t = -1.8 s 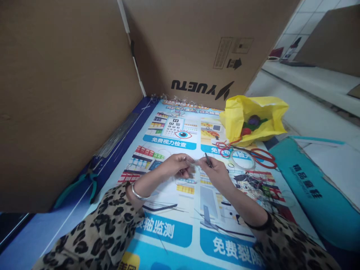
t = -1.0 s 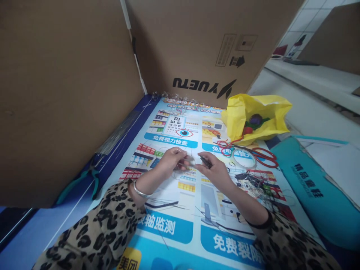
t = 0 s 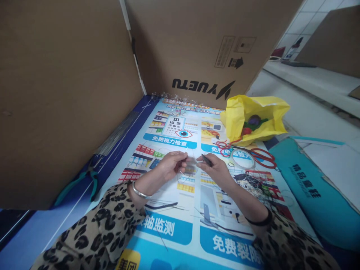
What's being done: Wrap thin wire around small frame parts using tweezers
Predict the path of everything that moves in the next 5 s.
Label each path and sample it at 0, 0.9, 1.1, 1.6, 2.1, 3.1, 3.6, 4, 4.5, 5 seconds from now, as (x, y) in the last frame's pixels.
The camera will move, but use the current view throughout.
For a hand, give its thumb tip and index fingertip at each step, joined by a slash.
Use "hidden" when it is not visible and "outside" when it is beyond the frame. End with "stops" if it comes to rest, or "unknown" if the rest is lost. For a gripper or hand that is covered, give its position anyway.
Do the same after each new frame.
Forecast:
left hand: (189, 155)/(188, 157) (191, 158)/(189, 160) (192, 159)/(190, 161) (190, 155)/(188, 159) (194, 162)/(192, 166) (192, 157)/(190, 162) (195, 157)/(190, 162) stops
right hand: (197, 164)/(197, 160) (199, 162)/(201, 165) (199, 161)/(201, 166) (199, 162)/(202, 168) (200, 162)/(199, 163) (200, 163)/(201, 166) (198, 164)/(201, 168) (199, 162)/(202, 167) (197, 164)/(203, 168) (198, 164)/(200, 165)

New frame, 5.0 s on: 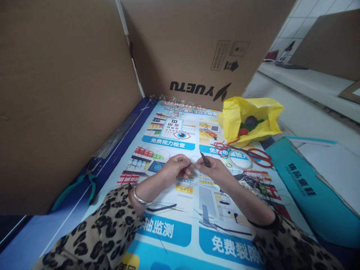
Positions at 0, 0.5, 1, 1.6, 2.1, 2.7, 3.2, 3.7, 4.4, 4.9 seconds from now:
left hand: (194, 160)/(189, 163) (194, 160)/(190, 164) (197, 165)/(193, 165) (191, 157)/(189, 162) (190, 159)/(189, 162) (192, 162)/(191, 168) (192, 163)/(188, 170) (189, 165)/(192, 166) (192, 164)/(191, 167) (197, 168)/(192, 173)

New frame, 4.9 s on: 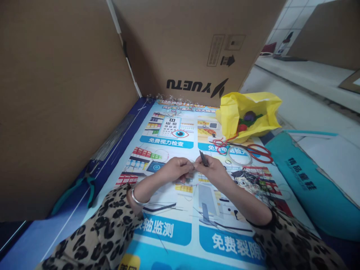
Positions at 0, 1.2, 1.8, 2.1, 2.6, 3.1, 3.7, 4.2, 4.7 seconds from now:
small dark pointed pliers with yellow handles: (205, 160) (203, 161) (199, 164) (198, 166) (198, 166) (198, 167) (199, 166) (199, 168) (199, 173)
left hand: (195, 167)/(190, 172) (185, 161)/(189, 162) (187, 164)/(190, 167) (189, 166)/(189, 170) (189, 167)/(189, 168) (189, 167)/(190, 169) (189, 166)/(190, 168) (190, 168)/(191, 170) (190, 174)/(191, 179)
right hand: (195, 164)/(197, 166) (206, 162)/(206, 162) (204, 164)/(205, 163) (203, 165)/(204, 165) (203, 167)/(204, 165) (204, 167)/(204, 166) (203, 167)/(204, 167) (204, 167)/(204, 169) (204, 171)/(202, 172)

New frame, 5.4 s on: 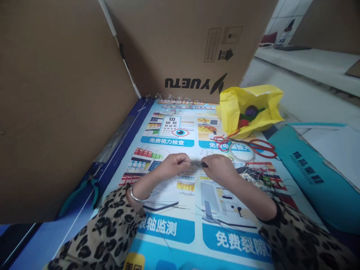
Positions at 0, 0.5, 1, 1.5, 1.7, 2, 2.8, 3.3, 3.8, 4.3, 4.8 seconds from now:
small dark pointed pliers with yellow handles: (201, 164) (202, 163) (201, 164) (203, 161) (203, 163) (202, 164) (200, 166) (207, 157) (201, 171) (199, 177) (199, 182)
thin silver wire frame: (190, 169) (190, 166) (190, 167) (190, 164) (189, 166) (189, 168) (190, 172) (191, 166) (188, 175) (187, 181) (187, 185)
left hand: (191, 164)/(188, 168) (190, 161)/(191, 164) (190, 158)/(191, 164) (189, 156)/(190, 162) (190, 156)/(189, 162) (189, 155)/(188, 164) (191, 158)/(187, 164) (187, 154)/(186, 159) (189, 161)/(189, 166) (190, 168)/(190, 173) (190, 172)/(189, 177)
right hand: (205, 165)/(205, 167) (199, 165)/(205, 171) (201, 164)/(205, 169) (195, 163)/(193, 164) (195, 163)/(193, 165) (194, 164)/(192, 166) (194, 167)/(193, 169) (199, 160)/(200, 164) (195, 177)/(204, 180) (193, 184)/(203, 186) (194, 190)/(202, 195)

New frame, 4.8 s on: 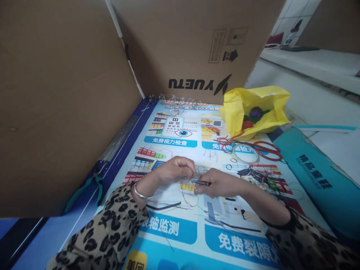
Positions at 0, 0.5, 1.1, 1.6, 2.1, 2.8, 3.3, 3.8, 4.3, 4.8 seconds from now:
small dark pointed pliers with yellow handles: (202, 182) (202, 181) (200, 181) (204, 176) (210, 165) (210, 163) (211, 158) (214, 155) (213, 155) (221, 147)
thin silver wire frame: (190, 185) (189, 184) (188, 183) (192, 175) (192, 167) (192, 166) (195, 170) (193, 166) (191, 168) (187, 172)
left hand: (193, 172)/(193, 177) (191, 169)/(191, 174) (195, 173)/(193, 177) (195, 165)/(195, 170) (192, 159)/(190, 158) (193, 160)/(189, 160) (195, 163)/(192, 165) (190, 152)/(192, 156) (187, 153)/(185, 159) (186, 157)/(192, 155)
right hand: (197, 191)/(205, 196) (196, 189)/(198, 193) (195, 187)/(205, 191) (201, 180)/(208, 183) (203, 170)/(213, 175) (204, 167)/(211, 173) (202, 160)/(202, 164) (205, 156)/(206, 161) (204, 157)/(205, 160) (211, 148)/(208, 153)

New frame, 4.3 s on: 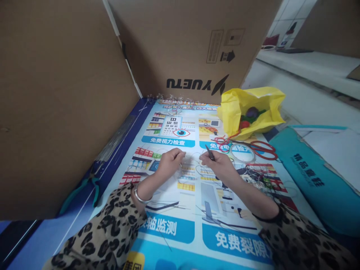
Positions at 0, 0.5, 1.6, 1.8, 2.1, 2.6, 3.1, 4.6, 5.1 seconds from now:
small dark pointed pliers with yellow handles: (211, 154) (218, 147) (219, 154) (220, 153) (223, 151) (226, 150) (221, 152) (214, 169) (214, 169)
left hand: (185, 153)/(183, 159) (183, 157)/(189, 155) (193, 171)/(195, 156) (189, 161)/(191, 153) (185, 156)/(188, 151) (183, 157)/(186, 156) (198, 185)/(207, 182) (184, 157)/(188, 157) (187, 160)/(190, 160)
right hand: (202, 156)/(203, 160) (209, 147)/(206, 152) (205, 157)/(207, 160) (212, 154)/(209, 158) (217, 152)/(209, 156) (222, 151)/(210, 160) (215, 153)/(207, 163) (211, 172)/(223, 174) (212, 172)/(222, 173)

